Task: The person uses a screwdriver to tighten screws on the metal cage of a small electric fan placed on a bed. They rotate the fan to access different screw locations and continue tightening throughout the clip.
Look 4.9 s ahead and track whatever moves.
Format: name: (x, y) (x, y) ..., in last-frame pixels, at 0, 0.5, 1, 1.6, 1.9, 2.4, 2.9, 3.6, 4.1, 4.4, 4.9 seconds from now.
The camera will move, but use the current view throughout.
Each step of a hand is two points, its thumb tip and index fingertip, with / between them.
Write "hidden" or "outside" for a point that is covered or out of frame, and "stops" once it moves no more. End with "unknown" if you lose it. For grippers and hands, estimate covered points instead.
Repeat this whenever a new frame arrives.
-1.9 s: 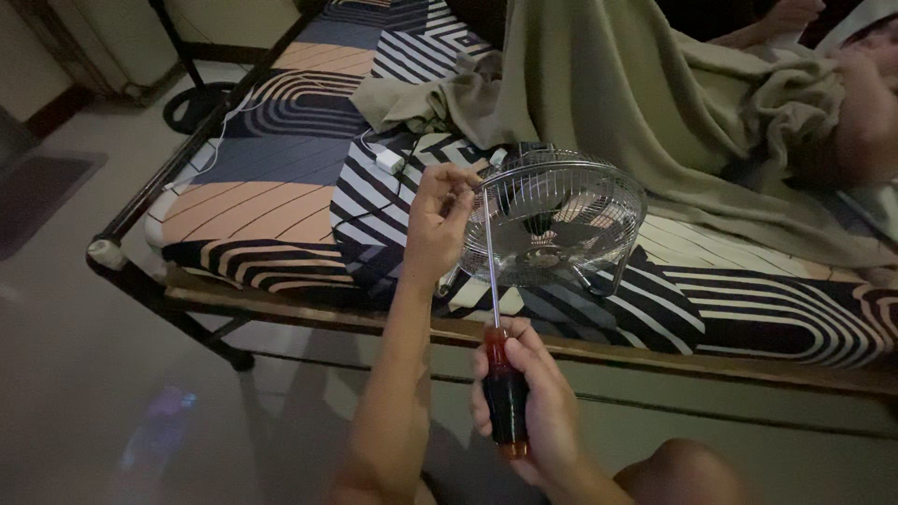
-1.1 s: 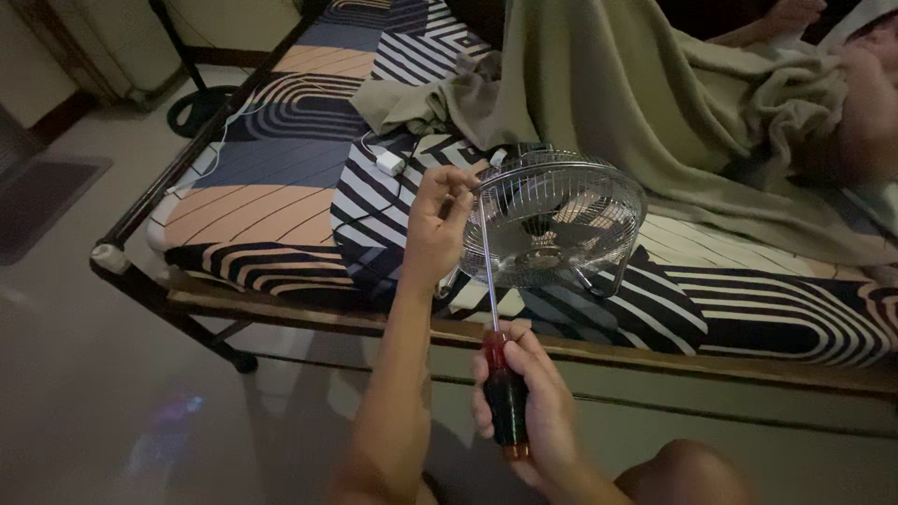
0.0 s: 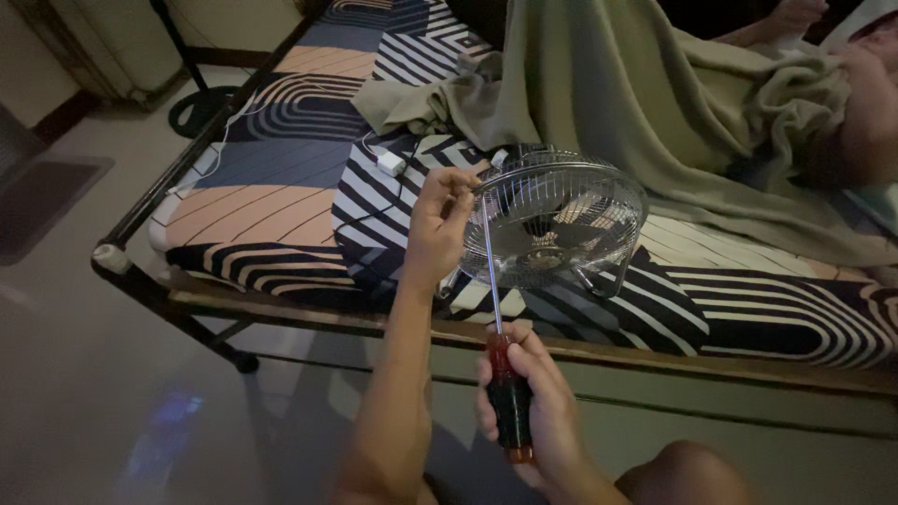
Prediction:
right hand: (518, 347)/(494, 331) (515, 347)/(494, 337) (515, 347)/(492, 334) (520, 342)/(501, 336) (509, 338)/(498, 346) (510, 337)/(489, 350) (519, 340)/(487, 352) (514, 346)/(499, 360) (513, 348)/(496, 360) (512, 348)/(493, 364) (508, 337)/(484, 374)

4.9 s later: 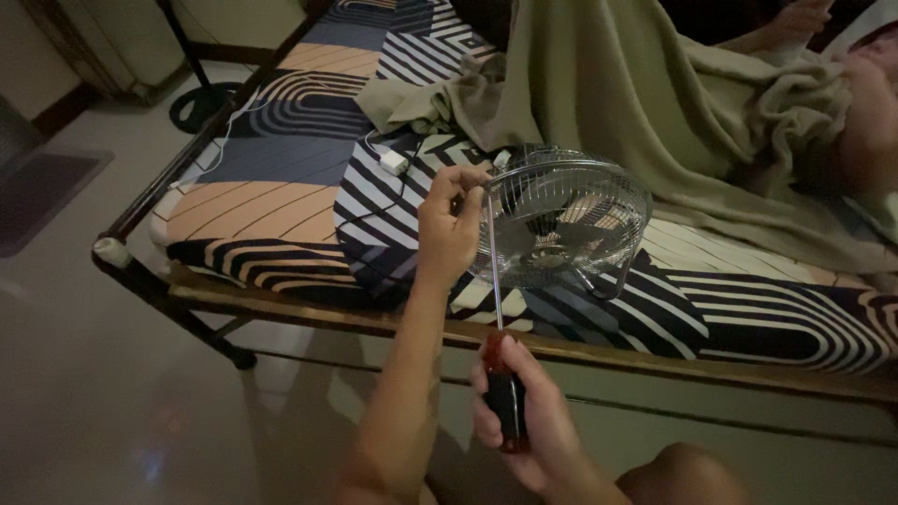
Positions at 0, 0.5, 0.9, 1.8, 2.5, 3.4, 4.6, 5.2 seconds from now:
right hand: (511, 337)/(487, 373) (510, 338)/(487, 366) (512, 340)/(492, 366) (524, 338)/(486, 349) (524, 329)/(482, 342) (531, 316)/(491, 341) (527, 316)/(495, 346) (522, 314)/(481, 336)

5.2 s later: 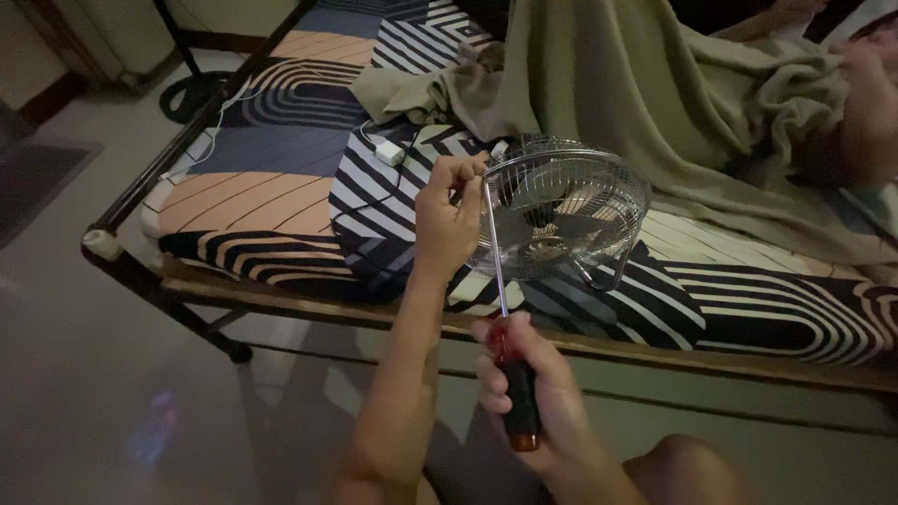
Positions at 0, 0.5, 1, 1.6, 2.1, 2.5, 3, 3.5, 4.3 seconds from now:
right hand: (525, 308)/(482, 330) (522, 308)/(479, 331) (523, 308)/(486, 327) (520, 307)/(485, 334) (520, 311)/(485, 331) (524, 316)/(485, 331) (529, 309)/(486, 330) (524, 316)/(474, 326) (538, 313)/(502, 327)

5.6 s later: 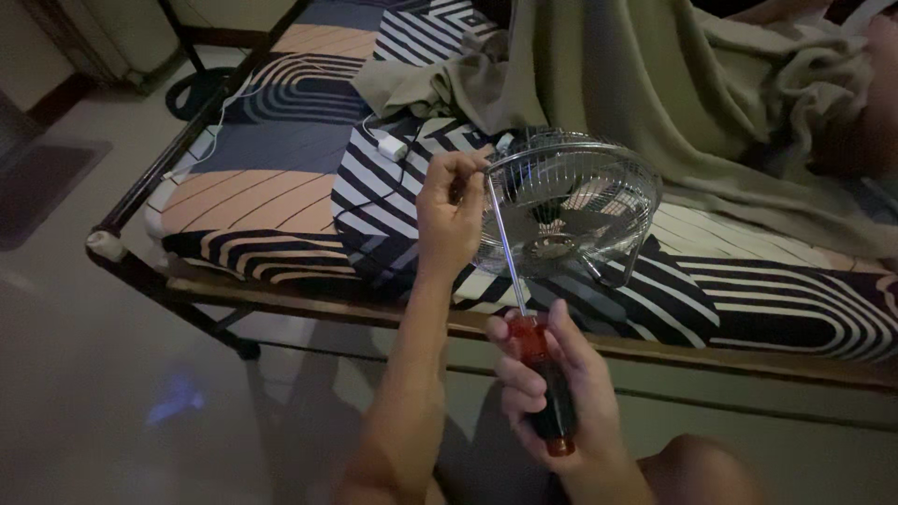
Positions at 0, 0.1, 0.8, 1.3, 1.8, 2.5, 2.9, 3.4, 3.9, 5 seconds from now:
red and black screwdriver: (529, 335) (527, 335) (518, 340) (526, 338) (521, 338) (512, 339) (520, 338) (506, 339) (517, 333) (637, 316)
left hand: (480, 177)/(475, 173) (479, 176)/(473, 172) (480, 175)/(476, 171) (480, 178)/(471, 172) (478, 177)/(470, 171) (480, 172)/(484, 168) (479, 173)/(485, 167) (480, 171)/(485, 167) (475, 174)/(478, 165) (496, 142)/(491, 146)
right hand: (562, 314)/(518, 325) (551, 318)/(516, 325) (537, 314)/(502, 325) (544, 316)/(514, 322) (548, 312)/(500, 312) (542, 316)/(500, 319) (547, 317)/(511, 316) (536, 312)/(495, 313) (546, 310)/(498, 298) (638, 339)/(630, 307)

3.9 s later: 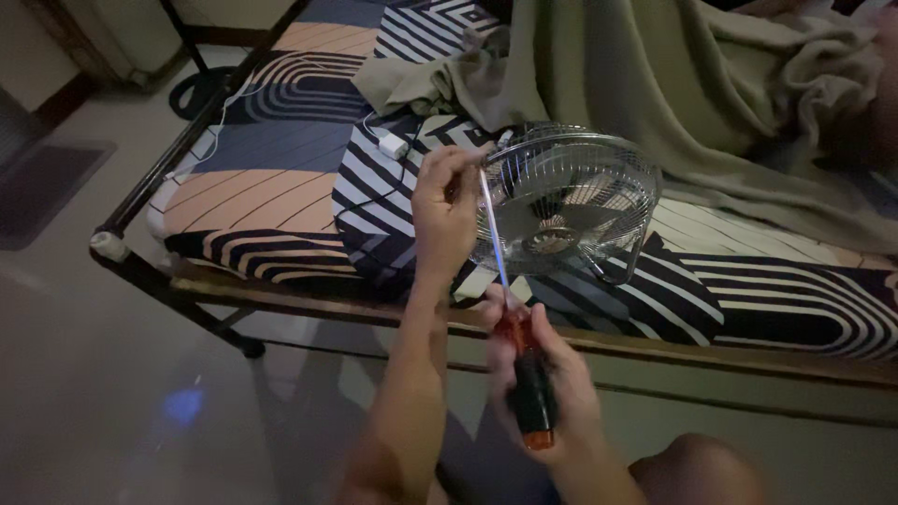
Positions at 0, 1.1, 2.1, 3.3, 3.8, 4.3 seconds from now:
red and black screwdriver: (516, 330) (639, 313) (612, 330) (619, 316) (630, 319) (627, 320)
small metal cage fan: (561, 202) (574, 190) (582, 186) (569, 190) stops
left hand: (474, 170)/(476, 161) (495, 138)/(490, 142) (607, 346)/(613, 323) (617, 330)/(619, 304) (608, 326)/(635, 339) (609, 323)/(630, 335)
right hand: (545, 307)/(496, 295) (640, 335)/(632, 303) (681, 178)/(681, 160) (658, 177)/(654, 166) stops

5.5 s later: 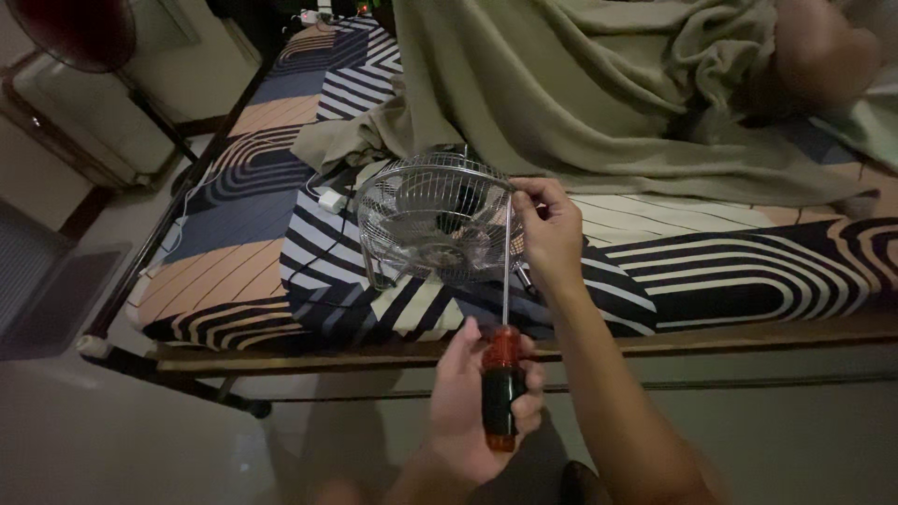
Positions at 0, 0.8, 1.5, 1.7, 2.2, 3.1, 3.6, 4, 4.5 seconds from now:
red and black screwdriver: (504, 344) (498, 339) (501, 338) (462, 364) (335, 323) (312, 326) (307, 317) (309, 282) (311, 312)
small metal cage fan: (441, 220) (439, 220) (438, 217) (439, 215) (414, 235) stops
left hand: (474, 324)/(520, 348) (476, 322)/(514, 347) (493, 335)/(513, 360) (444, 369)/(479, 363) (326, 344)/(333, 315) (288, 336)/(322, 316) (296, 331)/(319, 305) (312, 337)/(300, 295) (311, 328)/(319, 297)
right hand: (513, 195)/(508, 185) (516, 195)/(511, 188) (519, 194)/(514, 187) (519, 197)/(518, 180) (369, 175)/(352, 158) (364, 182)/(356, 179) stops

